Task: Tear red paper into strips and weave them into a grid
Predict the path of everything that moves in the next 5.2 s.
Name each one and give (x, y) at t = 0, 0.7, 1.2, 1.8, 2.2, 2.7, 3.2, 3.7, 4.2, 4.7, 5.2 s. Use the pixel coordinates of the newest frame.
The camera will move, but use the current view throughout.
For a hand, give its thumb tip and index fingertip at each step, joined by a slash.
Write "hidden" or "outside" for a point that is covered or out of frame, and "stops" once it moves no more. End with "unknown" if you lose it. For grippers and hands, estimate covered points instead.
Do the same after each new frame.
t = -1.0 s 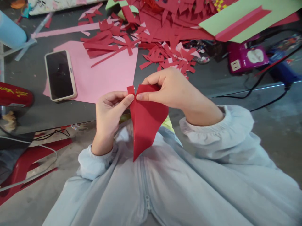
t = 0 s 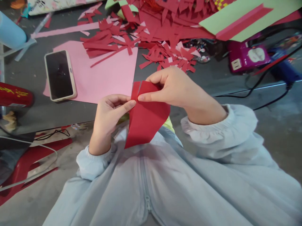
red paper sheet: (149, 115) (148, 114) (149, 114) (147, 99) (148, 101) (148, 103) (149, 99) (148, 100) (149, 101) (149, 95) (149, 99)
red paper strip: (135, 92) (134, 89) (135, 92) (120, 83) (118, 80) (116, 79) (118, 80) (113, 78) (117, 76) (117, 75) (114, 73)
left hand: (139, 102)/(132, 102) (136, 99)/(132, 100) (138, 103)/(132, 104) (129, 95)/(122, 99) (126, 91)/(121, 96) (126, 90)/(121, 94) (128, 93)/(122, 97) (125, 89)/(119, 94) (128, 93)/(121, 96) (126, 90)/(120, 94) (125, 89)/(119, 93)
right hand: (136, 100)/(162, 91) (133, 104)/(150, 99) (135, 103)/(154, 99) (158, 85)/(158, 81) (152, 76)/(152, 82) (153, 76)/(155, 83) (154, 76)/(156, 87) (149, 82)/(151, 85) (148, 82)/(152, 88) (150, 81)/(152, 85) (150, 81)/(153, 88)

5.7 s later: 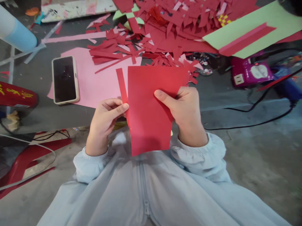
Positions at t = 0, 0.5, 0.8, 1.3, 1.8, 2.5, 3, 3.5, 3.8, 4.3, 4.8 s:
red paper sheet: (151, 108) (152, 103) (151, 107) (151, 100) (151, 105) (154, 97) (153, 100) (155, 98) (156, 99) (156, 98) (157, 90)
red paper strip: (122, 87) (122, 86) (119, 83) (122, 88) (118, 82) (125, 90) (118, 79) (126, 93) (124, 92) (128, 96) (123, 91)
right hand: (154, 93)/(159, 101) (155, 91)/(160, 100) (154, 92)/(163, 103) (152, 95)/(156, 100) (152, 96)/(156, 98) (153, 94)/(158, 98) (153, 92)/(160, 99) (155, 93)/(159, 96) (157, 92)/(161, 98) (157, 92)/(164, 99) (153, 99)/(156, 97)

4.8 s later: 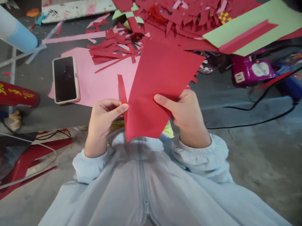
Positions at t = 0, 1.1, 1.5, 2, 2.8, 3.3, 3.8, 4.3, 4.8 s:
red paper sheet: (157, 89) (158, 88) (159, 88) (160, 86) (161, 84) (162, 84) (162, 83) (163, 82) (164, 76)
red paper strip: (122, 90) (122, 94) (126, 94) (124, 96) (125, 95) (125, 94) (128, 93) (124, 94) (130, 94)
left hand: (131, 106)/(123, 109) (129, 104)/(123, 107) (131, 105)/(126, 114) (133, 109)/(124, 110) (133, 111)/(126, 112) (134, 114)/(127, 112) (133, 113)/(126, 114) (133, 110)/(125, 110) (136, 118)/(129, 116)
right hand: (153, 98)/(156, 96) (153, 94)/(164, 103) (155, 94)/(166, 104) (154, 94)/(169, 104) (157, 92)/(175, 104) (157, 92)/(172, 102) (158, 91)/(180, 105) (159, 90)/(178, 103) (162, 86)/(166, 91)

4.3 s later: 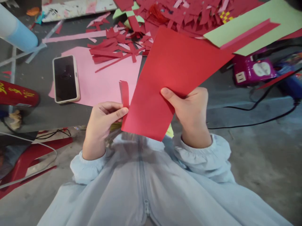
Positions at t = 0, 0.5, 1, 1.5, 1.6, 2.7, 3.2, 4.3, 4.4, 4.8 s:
red paper sheet: (164, 82) (165, 75) (152, 75) (156, 61) (156, 59) (164, 57) (169, 56) (172, 54) stops
red paper strip: (125, 94) (130, 93) (125, 87) (126, 89) (125, 89) (122, 92) (121, 90) (122, 85) (122, 85) (122, 88)
left hand: (133, 110)/(125, 110) (137, 117)/(129, 115) (130, 107)/(127, 107) (128, 106)/(128, 110) (127, 104)/(128, 109) (131, 107)/(127, 110) (138, 110)/(129, 112) (131, 105)/(127, 110) (133, 107)/(127, 112) (131, 105)/(127, 109)
right hand: (159, 90)/(178, 103) (162, 85)/(167, 90) (156, 96)/(155, 97) (155, 96)/(156, 98) (155, 96)/(156, 98) (156, 98)/(161, 104) (156, 97)/(160, 103) (158, 94)/(166, 105) (158, 94)/(166, 105) (160, 93)/(170, 107)

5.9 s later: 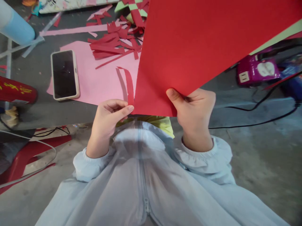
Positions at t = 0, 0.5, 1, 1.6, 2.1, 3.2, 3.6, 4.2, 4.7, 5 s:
red paper sheet: (190, 47) (191, 46) (192, 46) (192, 45) (190, 39) (139, 82) (140, 78) stops
red paper strip: (129, 83) (127, 80) (127, 82) (124, 83) (117, 84) (112, 90) (122, 105) (115, 124) (125, 117) (136, 110)
left hand: (136, 108)/(128, 109) (134, 103)/(129, 110) (137, 105)/(129, 108) (137, 107)/(130, 110) (131, 102)/(125, 106) (119, 114)/(115, 117) (133, 136)/(128, 140) (115, 111)/(120, 116) (129, 110)/(128, 120) (138, 118)/(138, 126)
right hand: (166, 89)/(181, 107) (167, 88)/(180, 106) (167, 87)/(182, 107) (167, 86)/(180, 104) (169, 84)/(179, 101) (135, 114)/(131, 105) (130, 129)/(124, 127) (126, 144)/(118, 142) (131, 122)/(128, 122) (137, 105)/(141, 105)

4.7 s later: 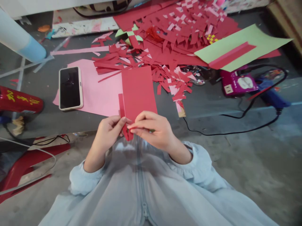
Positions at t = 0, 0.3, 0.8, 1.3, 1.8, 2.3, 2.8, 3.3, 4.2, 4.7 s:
red paper strip: (126, 126) (135, 119) (138, 120) (135, 123) (135, 123) (137, 122) (141, 117) (141, 116) (141, 113) (144, 112)
left hand: (129, 119)/(128, 128) (138, 127)/(137, 134) (135, 120)/(139, 133) (139, 120)/(138, 130) (136, 122)/(136, 133) (139, 123)/(138, 134) (133, 126)/(135, 125) (136, 127)/(135, 131) (135, 123)/(129, 113) (134, 123)/(131, 123)
right hand: (131, 130)/(129, 130) (136, 114)/(140, 114) (137, 111)/(148, 104) (136, 111)/(137, 102) (138, 112)/(135, 111) (142, 110)/(142, 110) (149, 104)/(150, 104) (147, 104)/(156, 101) (153, 101)/(159, 101) (156, 99)/(164, 100)

